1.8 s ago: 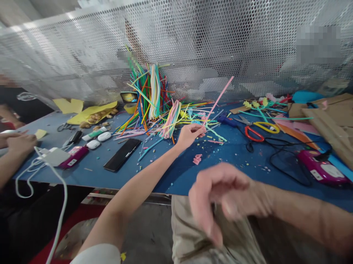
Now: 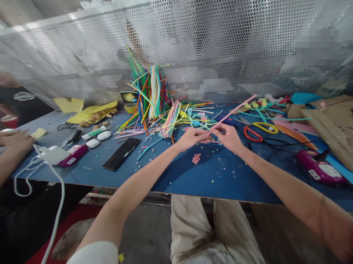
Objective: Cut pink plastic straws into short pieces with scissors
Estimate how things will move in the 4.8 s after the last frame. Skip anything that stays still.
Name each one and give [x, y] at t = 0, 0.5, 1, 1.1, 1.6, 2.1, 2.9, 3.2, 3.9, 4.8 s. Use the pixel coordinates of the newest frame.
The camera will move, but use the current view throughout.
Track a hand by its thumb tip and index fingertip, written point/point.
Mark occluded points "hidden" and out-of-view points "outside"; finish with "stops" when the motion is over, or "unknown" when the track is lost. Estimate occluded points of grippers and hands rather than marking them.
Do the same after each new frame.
long pink straw: [233, 112] [227, 104] [211, 98] [210, 100] [205, 95] [219, 105] [221, 107] [219, 107] [210, 125] [210, 125]
red and yellow handled scissors: [254, 128] [254, 128] [252, 127] [253, 120] [228, 129] [219, 137] [218, 138] [217, 138] [218, 128] hidden
left hand: [210, 137]/[213, 135] [208, 133]/[209, 132] [203, 128]/[204, 128] [202, 127]/[203, 127] [197, 121]/[199, 122] [203, 129]/[203, 130] [203, 131]/[203, 133] [202, 131]/[202, 133] [201, 126]/[202, 125] [202, 135]/[200, 136]
right hand: [213, 130]/[212, 132] [238, 121]/[238, 117] [249, 126]/[264, 116] [250, 119]/[264, 113] [222, 135]/[226, 132] [214, 144]/[216, 141] [212, 146]/[217, 142] [211, 145]/[217, 142] [215, 135]/[219, 132] unknown

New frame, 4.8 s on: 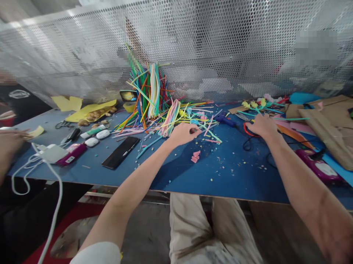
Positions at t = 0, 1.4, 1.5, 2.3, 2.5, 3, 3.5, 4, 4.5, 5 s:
long pink straw: [210, 126] [238, 114] [238, 114] [234, 115] [233, 115] [226, 114] [227, 114] [227, 115] [215, 105] [209, 101]
short pink straw piece: hidden [197, 155] [197, 155] [202, 132] [204, 132] [206, 133] [207, 133] [207, 133] [203, 124] [201, 120]
left hand: [202, 134]/[200, 135] [198, 155]/[197, 153] [198, 155]/[197, 154] [204, 132]/[203, 134] [206, 133]/[206, 133] [207, 133]/[208, 133] [207, 133]/[209, 135] [209, 136]/[210, 136] [203, 128]/[204, 128] [201, 125]/[200, 124]

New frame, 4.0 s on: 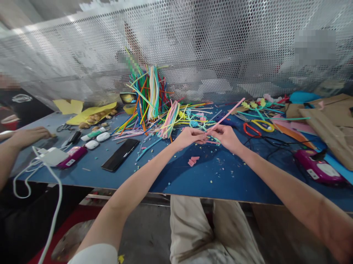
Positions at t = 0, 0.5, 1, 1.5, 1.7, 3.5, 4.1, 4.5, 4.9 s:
long pink straw: [226, 116] [214, 106] [208, 102] [202, 96] [205, 96] [221, 123] [221, 123] [218, 134] [221, 113]
red and yellow handled scissors: [253, 126] [253, 126] [253, 125] [237, 118] [221, 134] [252, 108] [256, 118] [259, 126] [259, 126]
short pink straw piece: [206, 134] [202, 125] [200, 121] [195, 119] [195, 120] [197, 154] [196, 156] hidden hidden
left hand: [208, 137]/[209, 137] [202, 130]/[203, 129] [199, 126]/[199, 125] [195, 121]/[195, 121] [196, 122]/[197, 122] [197, 156]/[200, 154] [198, 148]/[199, 149] [199, 132]/[199, 133] [203, 148]/[201, 149]
right hand: [209, 133]/[208, 134] [247, 120]/[253, 116] [250, 125]/[263, 116] [230, 122]/[233, 122] [213, 138]/[218, 135] [244, 111]/[250, 114] unknown

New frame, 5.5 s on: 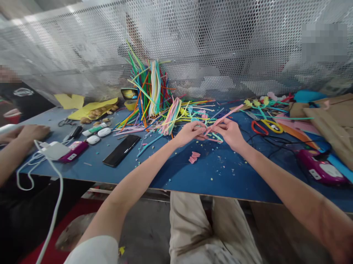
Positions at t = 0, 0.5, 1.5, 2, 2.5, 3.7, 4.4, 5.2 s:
long pink straw: [223, 118] [226, 116] [216, 109] [209, 102] [213, 102] [210, 96] [226, 106] hidden
red and yellow handled scissors: [261, 124] [261, 124] [259, 123] [260, 121] [247, 111] [228, 130] [224, 139] [246, 116]
left hand: [206, 130]/[205, 129] [209, 134]/[210, 130] [206, 128]/[207, 128] [202, 124]/[202, 124] [204, 124]/[204, 125] [200, 121]/[201, 121] [207, 128]/[207, 128] [199, 149]/[200, 150]
right hand: [212, 128]/[214, 126] [212, 128]/[214, 127] [253, 122]/[261, 121] [262, 122]/[270, 120] [230, 120]/[237, 125] [219, 136]/[227, 133] [213, 144]/[222, 141] [240, 121]/[247, 122]

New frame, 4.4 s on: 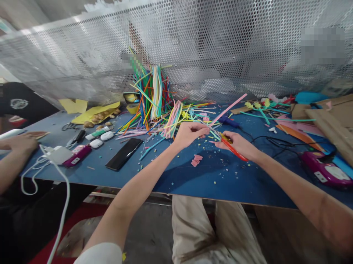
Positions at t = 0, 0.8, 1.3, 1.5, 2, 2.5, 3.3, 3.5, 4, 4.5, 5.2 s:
long pink straw: [228, 109] hidden hidden hidden [207, 102] [226, 125] [232, 123] [234, 124] [233, 125] [229, 125] [222, 122]
red and yellow handled scissors: [227, 142] [249, 119] [262, 123] [261, 125] [263, 126] stops
left hand: [210, 131]/[210, 131] [202, 152]/[203, 153] [203, 125]/[197, 131] [209, 121]/[201, 126] [201, 118]/[198, 121] [209, 147]/[207, 147] [200, 152]/[203, 150] [209, 139]/[208, 139] [217, 140]/[216, 138] [217, 141]/[215, 135] [215, 138]/[213, 132]
right hand: [216, 147]/[225, 144] [242, 124]/[249, 124] [259, 124]/[272, 124] [256, 126]/[267, 126] [245, 121]/[245, 121] [217, 138]/[215, 139] [223, 135]/[220, 136] [222, 136]/[219, 136] [220, 137]/[217, 138] [218, 138]/[215, 139] [233, 126]/[230, 127]

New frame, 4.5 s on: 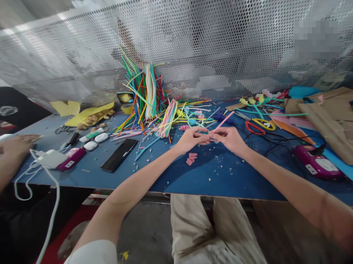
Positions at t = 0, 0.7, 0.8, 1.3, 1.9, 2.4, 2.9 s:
long pink straw: [222, 122] [215, 119] [213, 117] [210, 113] [200, 102] [210, 109] [213, 113]
red and yellow handled scissors: [255, 123] [255, 123] [255, 123] [254, 122] [227, 128] [216, 140] [216, 141]
left hand: [210, 139]/[209, 133] [209, 136]/[207, 130] [207, 134]/[204, 127] [204, 131]/[200, 123] [195, 123]/[189, 112] [201, 128]/[193, 111] [202, 130]/[195, 112]
right hand: [211, 136]/[209, 137] [226, 123]/[223, 124] [246, 119]/[246, 116] [254, 124]/[262, 124] [222, 135]/[229, 132] [210, 145]/[218, 142] [210, 146]/[218, 143]

